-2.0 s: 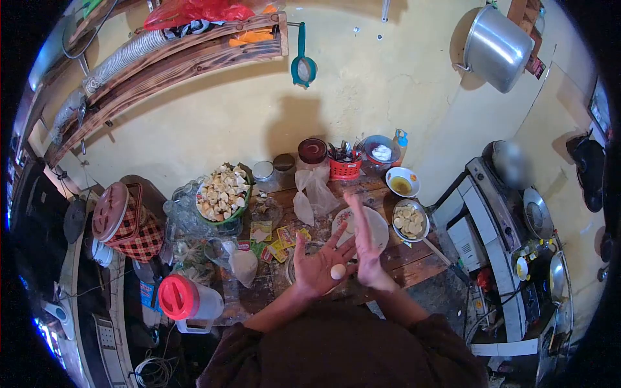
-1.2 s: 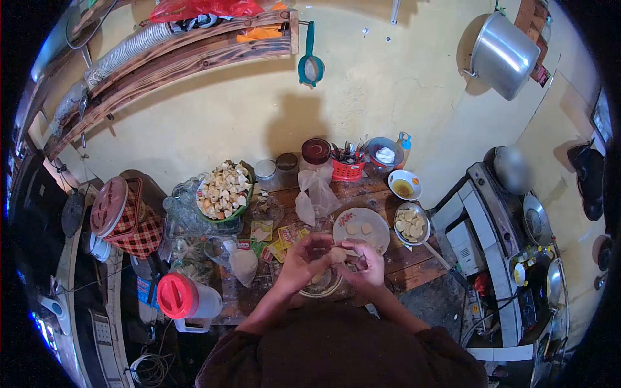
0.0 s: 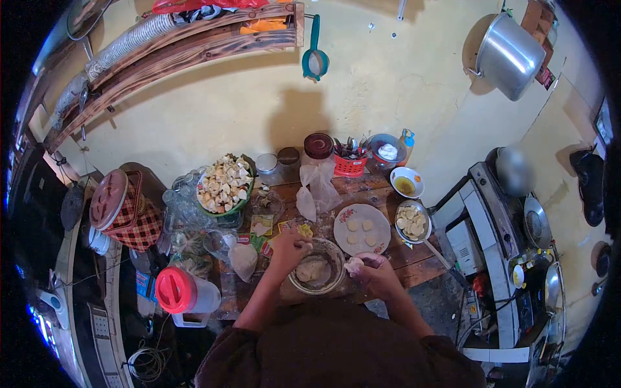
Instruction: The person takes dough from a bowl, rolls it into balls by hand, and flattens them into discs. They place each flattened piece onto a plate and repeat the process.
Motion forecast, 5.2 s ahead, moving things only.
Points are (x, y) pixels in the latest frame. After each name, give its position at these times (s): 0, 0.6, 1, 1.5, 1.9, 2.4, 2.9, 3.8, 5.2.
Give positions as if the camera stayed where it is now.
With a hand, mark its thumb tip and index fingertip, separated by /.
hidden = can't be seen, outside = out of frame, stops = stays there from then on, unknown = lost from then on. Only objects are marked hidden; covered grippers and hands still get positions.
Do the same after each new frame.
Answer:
small dough piece: (353, 264) (354, 263) (354, 258) (320, 257) hidden hidden hidden hidden (347, 265)
left hand: (310, 247)/(307, 238) (313, 264)/(311, 261) (312, 267)/(310, 263) (314, 230)/(333, 226) (305, 244)/(318, 224) (289, 238)/(326, 224) unknown
right hand: (357, 267)/(351, 259) (364, 263)/(354, 256) (365, 261)/(356, 253) (328, 270)/(324, 257) (304, 276)/(309, 231) (297, 288)/(298, 240) (299, 281)/(307, 223) (298, 309)/(287, 249) (407, 242)/(361, 198)

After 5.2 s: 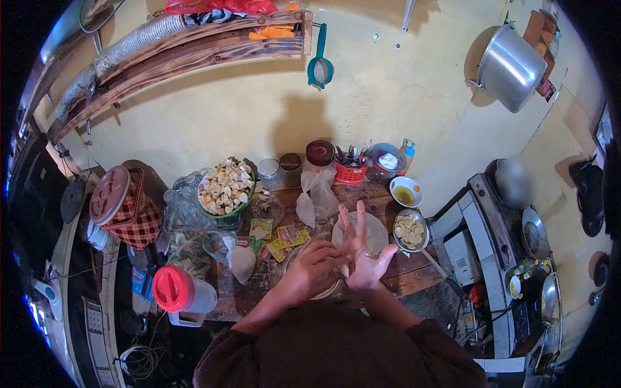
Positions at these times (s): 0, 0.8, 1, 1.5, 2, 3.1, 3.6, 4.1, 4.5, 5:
small dough piece: (344, 269) (317, 245) (319, 246) (328, 255) (330, 260) (329, 260) (331, 254) (331, 257) (332, 256) (332, 263)
left hand: (337, 277)/(345, 262) (320, 250)/(321, 242) (320, 249)/(321, 239) (322, 253)/(324, 250) (325, 258)/(326, 256) (324, 260)/(319, 235) (326, 253)/(320, 235) (326, 255)/(322, 237) (330, 260)/(323, 236) (330, 263)/(325, 246)
right hand: (404, 247)/(360, 204) (342, 243)/(331, 225) (332, 250)/(327, 234) (333, 255)/(330, 250) (336, 254)/(333, 254) (336, 253)/(333, 253) (335, 253)/(332, 248) (335, 255)/(332, 252) (335, 258)/(334, 255) (336, 263)/(336, 260)

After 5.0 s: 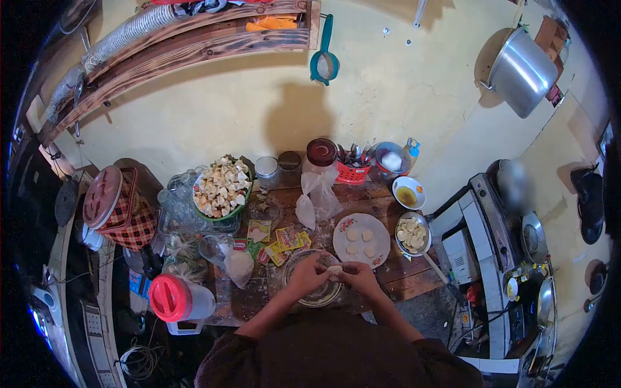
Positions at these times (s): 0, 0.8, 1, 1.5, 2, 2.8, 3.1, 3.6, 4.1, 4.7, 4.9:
small dough piece: (334, 271) (371, 218) (367, 217) (363, 221) stops
small dough piece: hidden hidden hidden hidden hidden (334, 261) (318, 268) (336, 251) (315, 274) (321, 272) hidden
left hand: (332, 273)/(327, 255) (314, 279)/(309, 273) (307, 278)/(303, 274) (306, 278)/(306, 276) (308, 278)/(308, 276) (317, 282)/(313, 274) (314, 279)/(311, 274) (318, 275)/(315, 264) (301, 245)/(321, 242) (297, 245)/(324, 243) (339, 272)/(339, 247)
right hand: (339, 272)/(338, 269) (368, 218)/(369, 213) (362, 215)/(364, 211) (315, 274)/(314, 271) (320, 281)/(321, 280) (332, 274)/(337, 265) (317, 275)/(323, 267) (341, 257)/(337, 254) (314, 283)/(313, 269) (318, 296)/(315, 268) (321, 285)/(338, 241)

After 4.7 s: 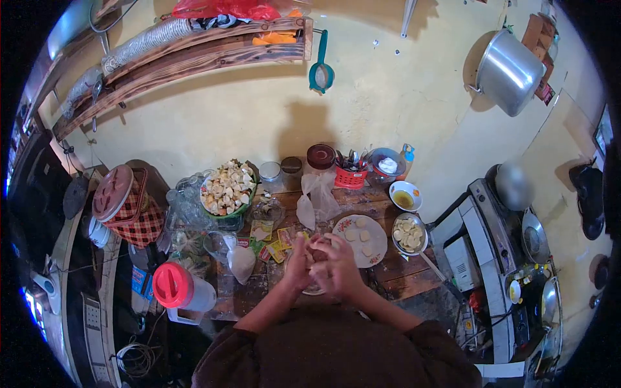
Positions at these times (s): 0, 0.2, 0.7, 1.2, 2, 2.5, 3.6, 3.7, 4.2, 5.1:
small dough piece: (316, 259) hidden hidden hidden hidden hidden (351, 252) hidden hidden hidden
left hand: (295, 234)/(321, 235) (333, 258)/(334, 237) (326, 249)/(346, 232) (350, 243)/(365, 241) (331, 238)/(359, 237) (322, 232)/(349, 232) (341, 241)/(363, 218) (326, 228)/(352, 212) (321, 220)/(341, 210) (321, 217)/(343, 207)
right hand: (312, 278)/(311, 252) (313, 262)/(330, 222) (328, 266)/(349, 227) (364, 275)/(368, 236) (353, 251)/(367, 207) (331, 247)/(350, 201) (346, 260)/(348, 206) (337, 269)/(335, 216) (329, 269)/(333, 217) (352, 275)/(353, 203)

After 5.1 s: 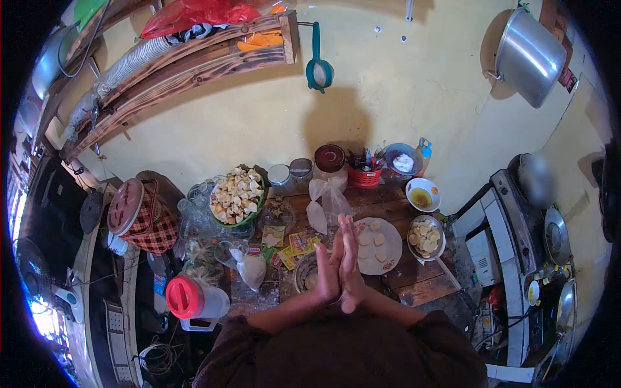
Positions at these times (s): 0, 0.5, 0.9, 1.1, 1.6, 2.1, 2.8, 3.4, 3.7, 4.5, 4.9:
small dough piece: hidden (328, 271) (319, 271) (320, 266) (330, 259) (333, 253) (334, 260) (326, 255) (324, 255) (328, 262) (330, 263)
left hand: (316, 244)/(345, 226) (279, 239)/(331, 216) (270, 249)/(294, 219) (275, 247)/(293, 223) (301, 234)/(306, 221) (330, 257)/(329, 249) (329, 260)/(328, 251) (320, 255)/(324, 247) (321, 259)/(321, 245) (327, 265)/(327, 258) (324, 260)/(324, 255)
right hand: (343, 310)/(348, 231) (337, 282)/(340, 241) (322, 283)/(325, 264) (323, 275)/(323, 260) (339, 257)/(333, 250) (339, 255)/(336, 247) (340, 258)/(337, 253) (341, 262)/(342, 238) (337, 260)/(345, 235) (334, 259)/(333, 257) (337, 260)/(336, 257)

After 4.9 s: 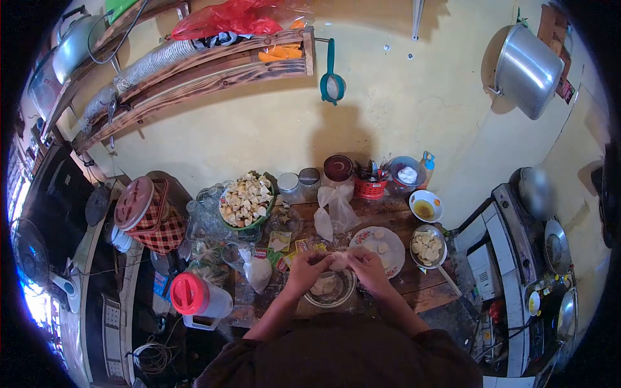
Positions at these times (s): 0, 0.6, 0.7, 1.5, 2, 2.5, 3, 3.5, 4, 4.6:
small dough piece: (338, 261) (340, 261) (338, 260) (351, 275) (402, 261) (393, 263) (395, 261) (395, 261) (395, 261) hidden
small dough piece: hidden hidden hidden hidden hidden hidden hidden (331, 279) (341, 271) (353, 259)
left hand: (333, 259)/(332, 255) (334, 260)/(335, 255) (334, 258)/(334, 255) (346, 277)/(346, 264) (334, 273)/(331, 266) (324, 273)/(321, 263) (322, 282)/(318, 267) (323, 283)/(324, 282) (323, 285)/(325, 280) (327, 288)/(323, 282)
right hand: (345, 259)/(343, 257) (344, 257)/(343, 256) (343, 259)/(343, 256) (359, 281)/(360, 274) (399, 264)/(403, 259) (390, 263)/(393, 260) (330, 286)/(329, 282) (334, 280)/(335, 276) (345, 274)/(345, 268) (353, 263)/(355, 255)

